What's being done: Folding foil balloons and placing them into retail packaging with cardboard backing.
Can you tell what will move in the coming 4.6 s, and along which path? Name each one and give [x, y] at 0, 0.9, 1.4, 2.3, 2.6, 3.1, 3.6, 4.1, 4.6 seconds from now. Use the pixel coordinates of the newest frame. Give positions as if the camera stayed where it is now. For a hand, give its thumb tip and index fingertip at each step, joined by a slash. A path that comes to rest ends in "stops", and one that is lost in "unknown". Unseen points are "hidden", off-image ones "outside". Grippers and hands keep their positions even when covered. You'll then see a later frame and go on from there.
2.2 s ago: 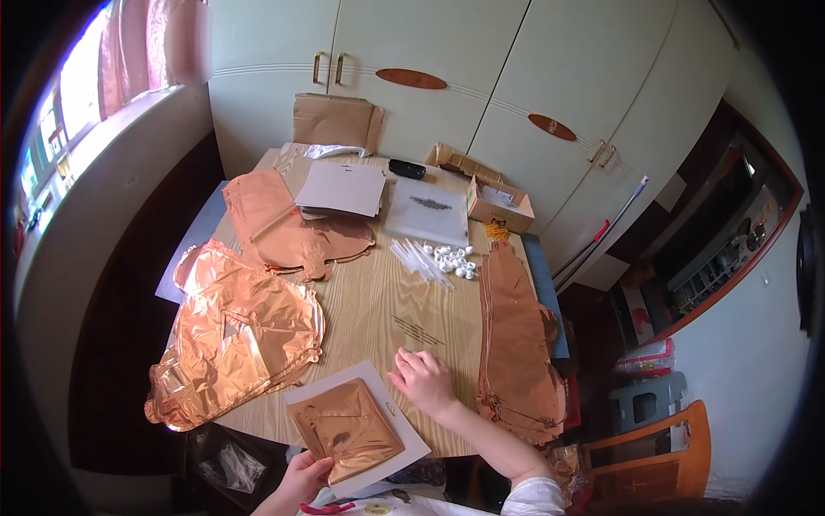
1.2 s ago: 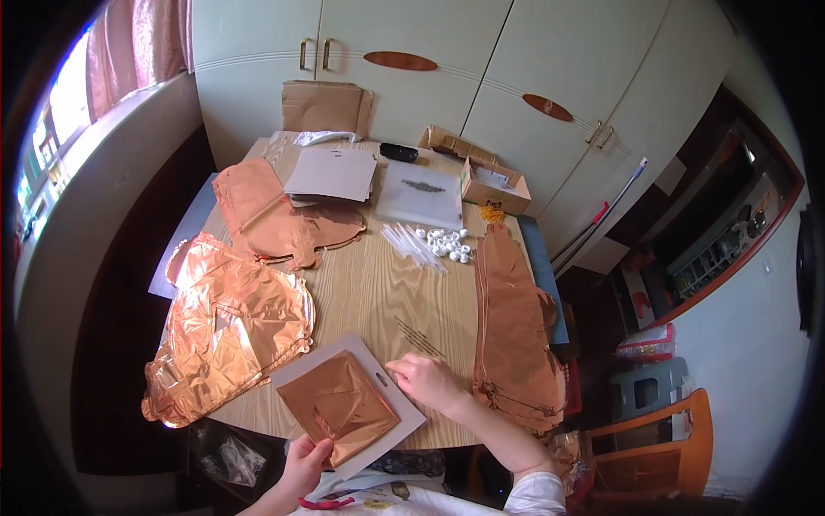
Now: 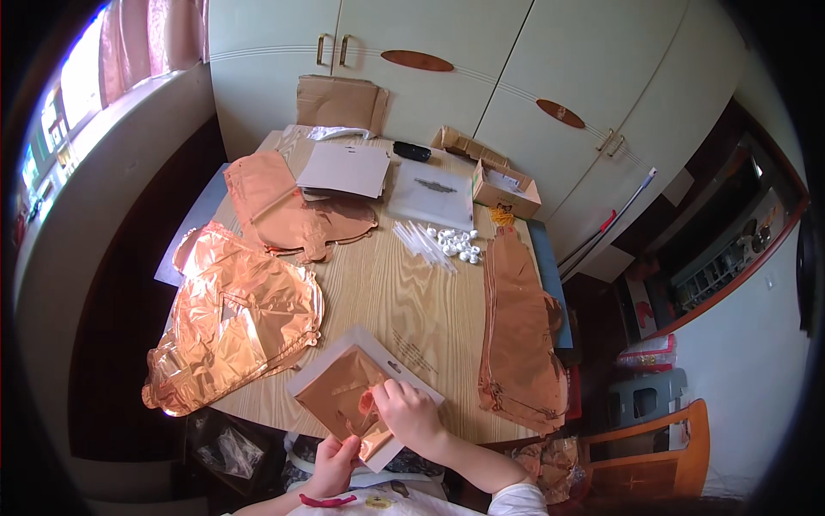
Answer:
folded copper balloons on cardboard backing: [358, 397] [350, 418] [359, 406] [371, 393] [376, 382] [380, 376] [378, 371] [385, 360] [402, 348]
clear plastic bag with warning text: [400, 365] [364, 404] [365, 400] [371, 388] [376, 378] [380, 372] [378, 368] [385, 359] [412, 351]
left hand: [353, 437]/[359, 431] [348, 462]/[351, 454] [343, 454]/[347, 455] [348, 456]/[367, 450] [359, 472]/[365, 462] [339, 410]/[346, 396] [346, 411]/[356, 394] [347, 384]/[356, 365] [342, 347]/[348, 337]
right hand: [385, 396]/[388, 396] [351, 424]/[355, 423] [351, 433]/[350, 427] [366, 438]/[362, 423] [377, 426]/[377, 405] [389, 422]/[384, 404] [394, 414]/[384, 398] [405, 392]/[401, 378] [464, 266]/[463, 262]

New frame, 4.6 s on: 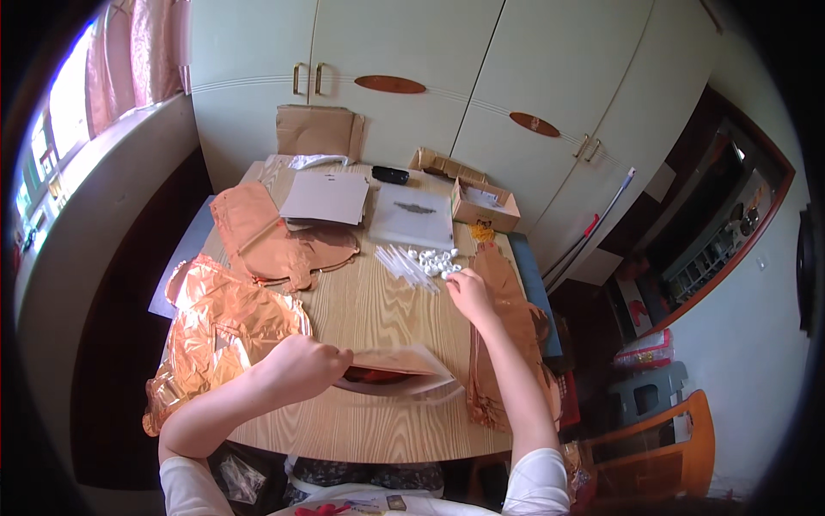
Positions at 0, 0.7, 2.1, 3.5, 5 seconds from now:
folded copper balloons on cardboard backing: [387, 369] [374, 373] [368, 383] stops
clear plastic bag with warning text: [397, 372] [376, 370] [369, 381] stops
small white ribbon roll: [447, 273] [378, 401] hidden hidden hidden
translucent plastic straw: hidden hidden [412, 274] [423, 435] hidden
left hand: [329, 371]/[334, 362] [330, 380]/[332, 372] [370, 407]/[379, 378] [381, 423]/[391, 386] [367, 396]/[376, 365]
right hand: [446, 285]/[445, 281] [394, 400]/[393, 395] [417, 289]/[420, 285] [429, 449]/[430, 445] [354, 450]/[344, 435]

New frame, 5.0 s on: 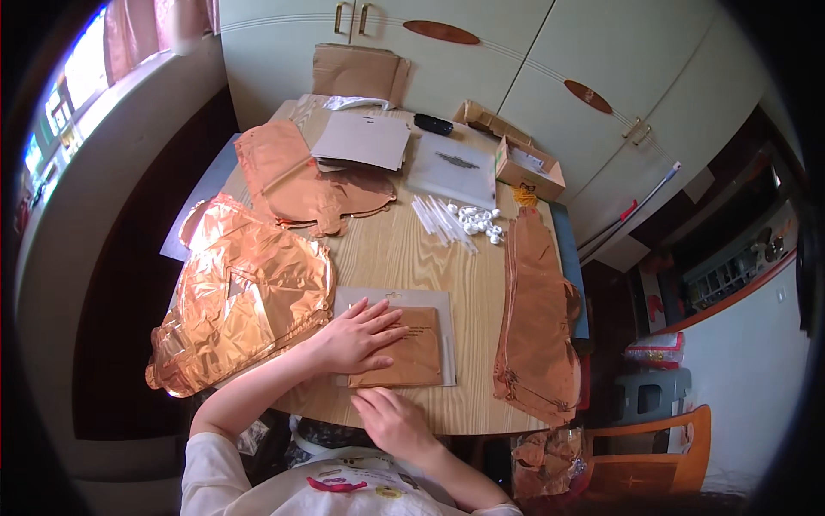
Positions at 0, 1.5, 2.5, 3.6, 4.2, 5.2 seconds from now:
folded copper balloons on cardboard backing: [393, 341] [400, 337] hidden [396, 365] [393, 373] [393, 374]
clear plastic bag with warning text: [394, 341] [401, 337] [401, 342] [396, 365] [393, 373] [393, 372]
right hand: [369, 415]/[361, 398] [388, 404]/[386, 375] [347, 410]/[348, 407] [561, 415]/[551, 417] [442, 445]/[446, 417] [449, 418]/[454, 418]

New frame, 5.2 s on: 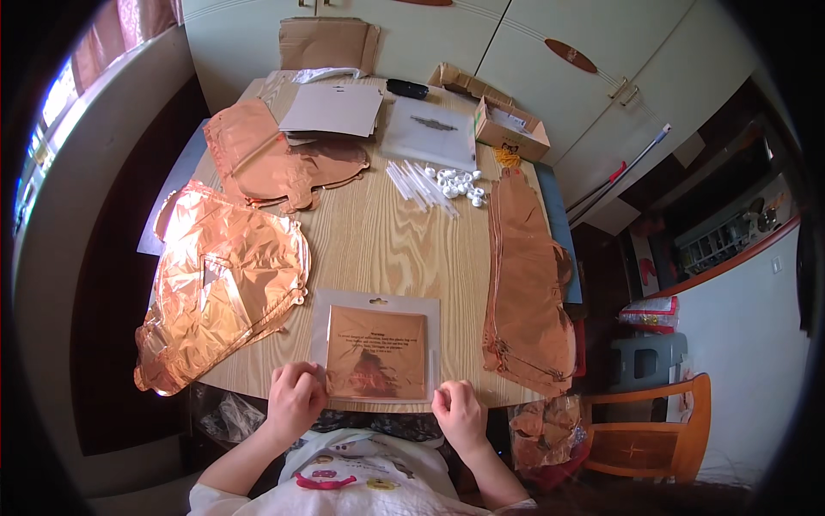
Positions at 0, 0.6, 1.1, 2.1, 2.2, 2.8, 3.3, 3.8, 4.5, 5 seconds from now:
folded copper balloons on cardboard backing: [376, 350] [373, 343] [372, 346] [408, 369] [412, 381] [603, 410] [588, 371] [578, 347] hidden hidden
clear plastic bag with warning text: [376, 348] [373, 341] [372, 344] [408, 369] [412, 381] [603, 410] [588, 371] [578, 347] hidden hidden
left hand: [316, 385]/[316, 382] [378, 427]/[368, 381] [315, 366]/[296, 330] [359, 373]/[358, 367] [365, 378]/[365, 377] [499, 469]/[531, 472] [391, 415]/[415, 412] [366, 398]/[381, 394] [357, 399]/[372, 393] [420, 446]/[435, 422]
right hand: [439, 393]/[444, 393] [421, 410]/[403, 388] [425, 405]/[413, 385] [454, 377]/[454, 371] [472, 385]/[467, 379] [593, 440]/[606, 426] [535, 345]/[537, 347] [580, 362]/[577, 361] [528, 355]/[530, 362] [570, 427]/[554, 439]

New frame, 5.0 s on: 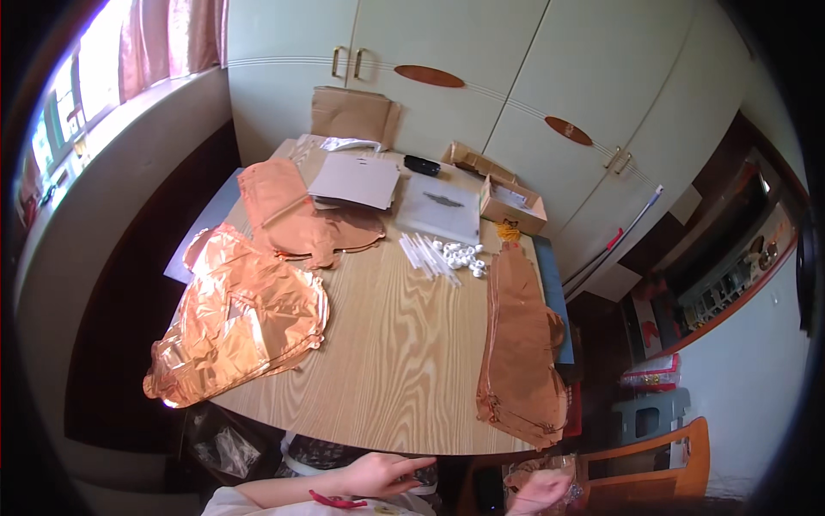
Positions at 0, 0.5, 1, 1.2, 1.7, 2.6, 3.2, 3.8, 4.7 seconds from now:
copper letter A foil balloon: [245, 313] [245, 313] [245, 313] [239, 311] [238, 308] [243, 305] [112, 290] [264, 293] [369, 353]
left hand: [413, 484]/[429, 463] [318, 453]/[320, 450] [225, 445]/[223, 443] [230, 460]/[222, 451] [135, 393]/[136, 397] [209, 287]/[212, 286] [54, 256]/[54, 258] [313, 379]/[318, 330] [258, 391]/[255, 375]
right hand: [560, 475]/[544, 487] [310, 431]/[318, 446] [298, 328]/[307, 304] [302, 325]/[309, 313] [292, 303]/[299, 302] [288, 342]/[285, 316] [290, 347]/[284, 318] [307, 352]/[309, 327] [402, 293]/[406, 275]

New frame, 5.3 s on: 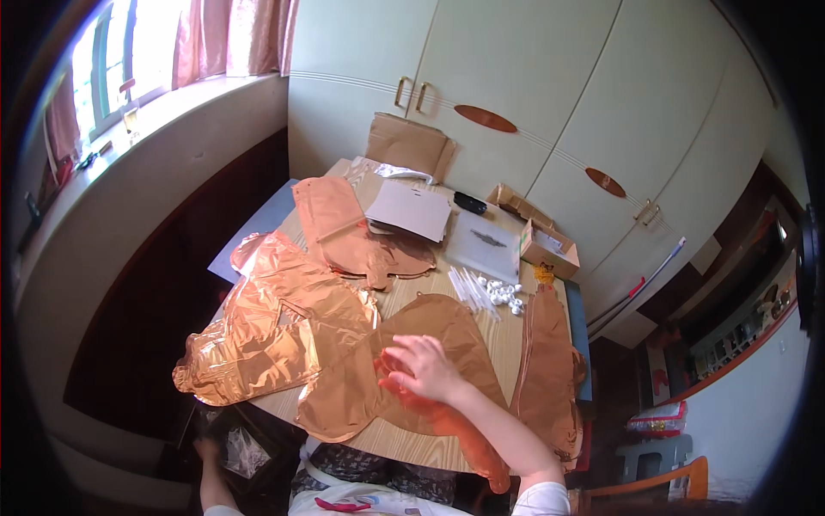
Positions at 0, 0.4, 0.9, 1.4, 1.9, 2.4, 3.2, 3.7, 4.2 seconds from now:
long copper letter foil balloon: [549, 374] [549, 374] [549, 374] [549, 374] [549, 374] [549, 374] [556, 374] [614, 331] [561, 380]
left hand: [209, 430]/[201, 423] [227, 448]/[221, 444] [198, 390]/[195, 379] [186, 355]/[187, 350] [187, 355]/[193, 351] [162, 368]/[159, 365] [499, 405]/[514, 390] [515, 416]/[527, 400] [527, 348]/[529, 350]
right hand: [394, 371]/[394, 345] [372, 360]/[373, 334] [360, 310]/[371, 286] [355, 319]/[362, 306] [354, 323]/[360, 304] [426, 346]/[430, 315] [538, 403]/[536, 401] [645, 344]/[630, 351] [503, 423]/[506, 414]

